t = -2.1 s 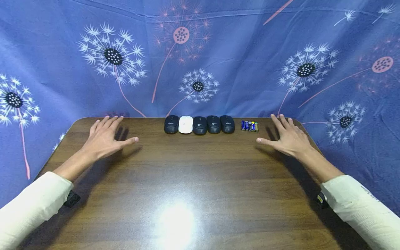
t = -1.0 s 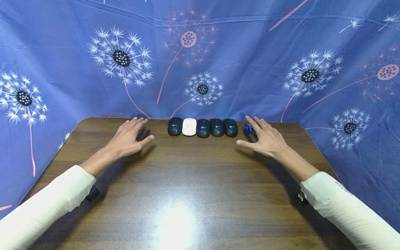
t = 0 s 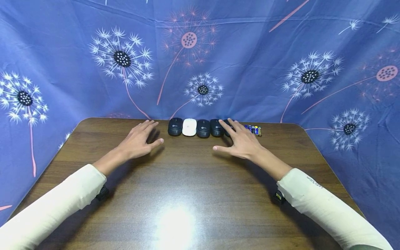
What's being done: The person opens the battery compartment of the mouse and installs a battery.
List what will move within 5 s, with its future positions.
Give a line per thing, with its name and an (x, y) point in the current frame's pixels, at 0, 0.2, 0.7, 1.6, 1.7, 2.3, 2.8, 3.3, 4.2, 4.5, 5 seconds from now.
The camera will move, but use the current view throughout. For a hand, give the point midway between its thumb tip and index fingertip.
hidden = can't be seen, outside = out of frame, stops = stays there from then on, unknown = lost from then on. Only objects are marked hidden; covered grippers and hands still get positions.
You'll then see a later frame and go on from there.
black wireless mouse: (175, 127) (175, 127) (175, 127) (175, 127) (175, 127) (175, 127) (176, 127) (174, 129) (173, 134) (174, 137) (176, 141)
left hand: (162, 131) (163, 132) (164, 133) (168, 133) (168, 132) (174, 133) (174, 134) (173, 137) (171, 142) (172, 144) (174, 147)
right hand: (221, 134) (216, 135) (204, 136) (190, 133) (189, 133) (179, 135) (177, 136) (177, 140) (177, 145) (179, 148) (182, 152)

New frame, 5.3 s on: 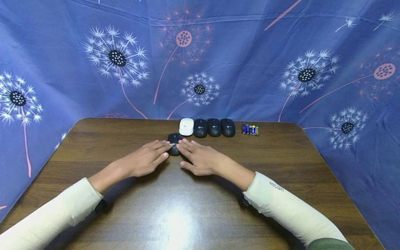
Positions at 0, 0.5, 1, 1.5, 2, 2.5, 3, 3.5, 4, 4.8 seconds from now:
black wireless mouse: (175, 144) (180, 147) (187, 149) (195, 151) (197, 153) (197, 154) (197, 154) (199, 154) (198, 149) (199, 151)
left hand: (173, 150) (177, 153) (187, 156) (195, 160) (197, 161) (196, 157) (198, 155) (199, 154) (197, 148) (201, 144)
right hand: (182, 155) (187, 159) (196, 161) (204, 164) (207, 163) (208, 157) (206, 154) (207, 156) (205, 150) (206, 146)

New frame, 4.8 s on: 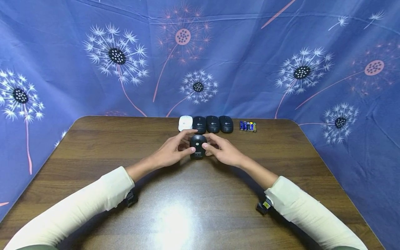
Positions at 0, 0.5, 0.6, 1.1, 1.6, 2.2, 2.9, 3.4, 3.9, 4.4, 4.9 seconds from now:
black curved battery cover: (201, 140) (201, 139) (201, 139) (201, 139) (200, 138) (211, 135) (233, 151) (240, 153) stops
left hand: (200, 140) (199, 145) (198, 145) (198, 145) stops
right hand: (204, 142) (204, 142) (205, 141) (203, 141) (203, 140) (215, 139) (238, 152) (245, 154) stops

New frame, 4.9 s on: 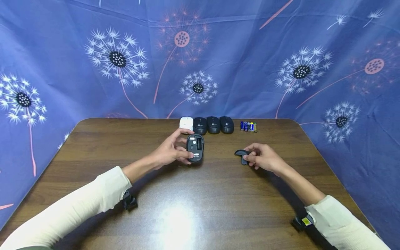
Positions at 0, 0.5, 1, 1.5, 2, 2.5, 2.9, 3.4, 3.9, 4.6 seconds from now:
right hand: (249, 155) (255, 153) (256, 153) (256, 153) (259, 148) (262, 137) (261, 131) (260, 128) (258, 127) (264, 125)

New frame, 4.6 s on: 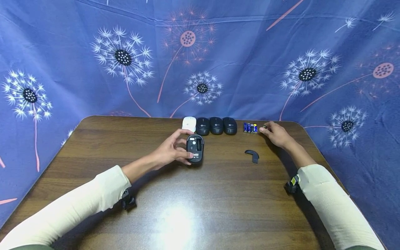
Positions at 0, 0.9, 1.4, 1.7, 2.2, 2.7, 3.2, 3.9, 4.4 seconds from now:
green and gold AA battery: (261, 129) (266, 127) (267, 127) (267, 128) (259, 130) (248, 131) (235, 130) (220, 135) (211, 135)
right hand: (268, 127) (269, 125) (271, 125) (270, 126) (262, 129) (251, 130) (239, 131) (222, 135) (214, 135)

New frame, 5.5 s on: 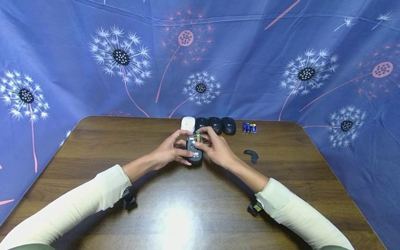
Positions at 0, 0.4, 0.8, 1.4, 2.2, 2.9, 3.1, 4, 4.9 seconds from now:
black wireless mouse: (194, 149) (194, 151) (194, 150) (195, 151) (191, 151) (181, 151) (177, 152) (154, 153) (132, 150)
green and gold AA battery: (198, 138) (198, 142) (198, 145) (199, 148) (195, 147) (185, 149) (181, 149) (160, 149) (137, 147)
left hand: (195, 145) (194, 145) (194, 145) (195, 146) (193, 142) (183, 143) (179, 143) (156, 144) (132, 142)
right hand: (199, 138) (200, 142) (201, 140) (200, 143) (197, 144) (187, 146) (185, 146) (166, 148) (141, 149)

